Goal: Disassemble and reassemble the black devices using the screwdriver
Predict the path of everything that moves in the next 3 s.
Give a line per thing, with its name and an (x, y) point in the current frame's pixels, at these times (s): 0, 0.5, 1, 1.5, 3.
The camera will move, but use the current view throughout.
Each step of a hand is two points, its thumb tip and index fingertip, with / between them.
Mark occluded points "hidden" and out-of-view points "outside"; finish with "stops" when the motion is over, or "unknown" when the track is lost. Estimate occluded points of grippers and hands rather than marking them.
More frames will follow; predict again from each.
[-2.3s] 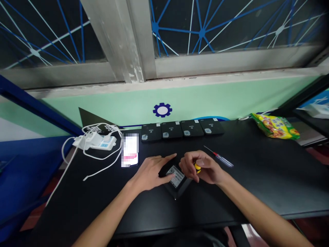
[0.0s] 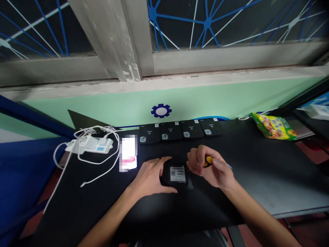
yellow and black screwdriver: (207, 161) (203, 160) (199, 174) (200, 178) (199, 174)
right hand: (211, 160)/(202, 167) (207, 156)/(201, 168) (204, 180)/(196, 186) (203, 180)/(198, 189) (206, 188)/(195, 183)

